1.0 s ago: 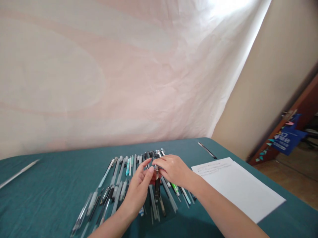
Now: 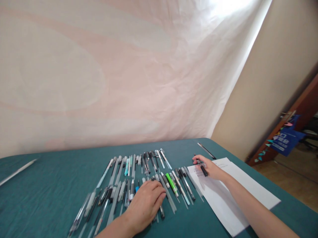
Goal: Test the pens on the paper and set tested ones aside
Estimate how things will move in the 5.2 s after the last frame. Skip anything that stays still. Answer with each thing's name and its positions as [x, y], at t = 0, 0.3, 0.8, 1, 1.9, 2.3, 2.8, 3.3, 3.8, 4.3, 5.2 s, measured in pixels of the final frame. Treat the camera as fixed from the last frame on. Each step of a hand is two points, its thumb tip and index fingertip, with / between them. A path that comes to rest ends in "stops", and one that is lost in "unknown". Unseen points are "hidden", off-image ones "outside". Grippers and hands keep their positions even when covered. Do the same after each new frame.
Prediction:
black pen: [202, 167] [221, 154] [237, 166] [237, 166] [237, 166] [237, 166] [236, 166] [229, 171] [170, 191] [165, 178] [192, 145]
left hand: [165, 193]/[170, 195] [165, 194]/[170, 195] [166, 195]/[171, 195] [166, 196]/[171, 194] [167, 196]/[171, 195] [167, 196]/[171, 195] [167, 196]/[171, 195] [167, 198]/[173, 195] [178, 228]/[184, 207] [166, 208]/[176, 203] [164, 198]/[168, 184]
right hand: [198, 165]/[194, 160] [215, 158]/[212, 158] [222, 166]/[224, 170] [222, 166]/[225, 170] [222, 166]/[224, 170] [223, 166]/[225, 170] [223, 166]/[225, 169] [217, 165]/[214, 165] [162, 175]/[164, 177] [164, 172]/[157, 162] [189, 145]/[188, 143]

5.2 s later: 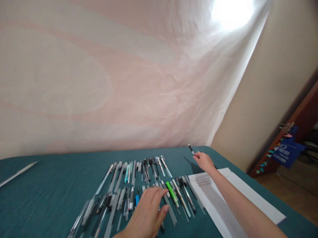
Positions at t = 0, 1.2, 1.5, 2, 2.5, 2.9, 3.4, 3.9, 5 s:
black pen: [194, 153] [204, 162] stops
light blue pen with white grip: [166, 167] [166, 167] [166, 167] [165, 166] [167, 168] [156, 186] [155, 185] [156, 184] [150, 192]
left hand: [165, 207]/[170, 193] [164, 204]/[168, 198] [164, 204]/[168, 199] [163, 204]/[167, 198] [160, 190]/[165, 189] [153, 175]/[154, 176] [128, 159]/[129, 155] [132, 161]/[134, 158] [150, 179]/[155, 183]
right hand: [190, 153]/[190, 151] [167, 167]/[169, 163] [168, 170]/[168, 163] [169, 171]/[170, 173] [168, 171]/[169, 174] [157, 191]/[160, 193] [158, 191]/[159, 196] [159, 189]/[159, 194] [162, 156]/[160, 158]

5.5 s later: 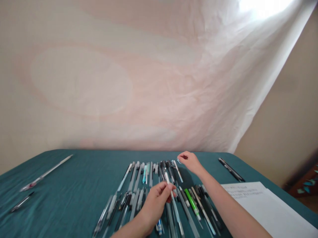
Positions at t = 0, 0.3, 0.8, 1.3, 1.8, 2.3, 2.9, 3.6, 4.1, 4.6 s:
small pen tip cone: [178, 159] [173, 168] [176, 172] [176, 175] [175, 172] [173, 171] [174, 172] hidden hidden hidden
left hand: [173, 184]/[177, 190] [175, 186]/[178, 194] [178, 191]/[179, 204] [178, 191]/[179, 204] [176, 188]/[176, 202] [175, 187]/[176, 200] [176, 187]/[176, 200] [177, 187]/[178, 195] [178, 187]/[179, 196] [178, 189]/[178, 186]
right hand: [178, 158]/[177, 160] [175, 167]/[175, 169] [178, 169]/[178, 170] [177, 176]/[173, 174] [177, 172]/[170, 173] [177, 172]/[170, 173] [175, 172]/[172, 175] [174, 173]/[173, 176] [174, 172]/[171, 174] [182, 194]/[171, 187]

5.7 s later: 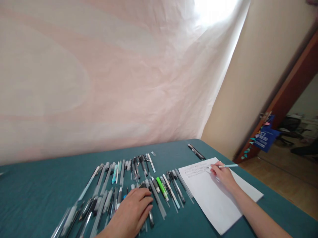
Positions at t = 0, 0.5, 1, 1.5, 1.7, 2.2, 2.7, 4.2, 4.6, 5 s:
light blue pen with white grip: [223, 167] [222, 166] [222, 167] [222, 167] [222, 167] [222, 167] [221, 167] [154, 153] [157, 170] [151, 191]
clear pen cap: [154, 154] [154, 154] [154, 154] [154, 154] [154, 154] [154, 154] [154, 154] [153, 152] [147, 165] [140, 182]
left hand: [150, 206]/[156, 202] [150, 206]/[156, 202] [151, 206]/[156, 203] [150, 205]/[157, 202] [151, 206]/[156, 202] [151, 206]/[156, 202] [151, 206]/[157, 202] [147, 207]/[153, 205] [143, 190]/[144, 179] [136, 180]/[138, 184]
right hand: [212, 166]/[213, 170] [212, 167]/[215, 172] [213, 168]/[214, 171] [212, 168]/[214, 172] [213, 168]/[214, 172] [213, 168]/[215, 171] [213, 167]/[214, 171] [151, 150]/[152, 150] [148, 168]/[150, 163] [137, 190]/[140, 181]

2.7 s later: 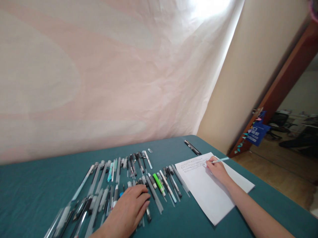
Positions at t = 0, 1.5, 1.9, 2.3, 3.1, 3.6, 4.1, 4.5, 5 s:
light blue pen with white grip: [216, 161] [143, 149] [138, 166] [130, 194] [124, 188] [133, 185] [138, 181] [139, 178] [124, 179]
clear pen cap: [150, 150] [148, 149] [139, 163] [128, 182] [124, 181] [123, 185] [126, 188] [126, 186] [118, 182]
left hand: [147, 203]/[153, 199] [143, 204]/[149, 201] [139, 188]/[140, 177] [131, 178]/[134, 181] [126, 176]/[127, 179] [131, 178]/[131, 182] [134, 181]/[137, 192] [134, 179]/[136, 188] [131, 176]/[132, 179]
right hand: [208, 162]/[210, 166] [147, 148]/[149, 147] [144, 166]/[146, 160] [132, 187]/[136, 178] [142, 173]/[139, 181] [140, 176]/[142, 182] [140, 176]/[143, 185] [139, 174]/[142, 182] [159, 170]/[159, 173]

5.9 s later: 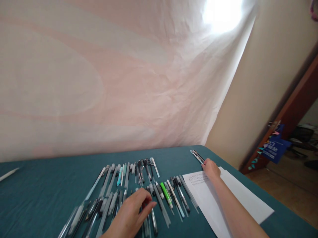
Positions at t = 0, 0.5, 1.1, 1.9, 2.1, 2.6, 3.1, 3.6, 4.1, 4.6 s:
light blue pen with white grip: [198, 158] [187, 163] stops
light blue pen with white grip: [156, 167] [156, 167] [149, 167] [116, 186] [116, 188] [117, 201] [116, 204] [117, 211] [115, 211] [121, 201]
thin black pen refill: hidden hidden hidden hidden hidden hidden [154, 171] [149, 154] [148, 158] hidden
left hand: [155, 201]/[153, 205] [150, 201]/[149, 206] [146, 199]/[146, 205] [130, 175]/[135, 177] [128, 174]/[133, 177] [135, 180]/[141, 184] [137, 180]/[142, 186] [147, 190]/[148, 200] [146, 189]/[146, 202] [145, 188]/[148, 198]
right hand: [203, 164]/[205, 164] [194, 159]/[195, 160] [156, 169]/[157, 166] [137, 185]/[137, 186] [147, 172]/[149, 176] [153, 173]/[155, 176] [154, 171]/[157, 177] [147, 163]/[145, 162] [145, 170]/[144, 170] [156, 167]/[151, 163]

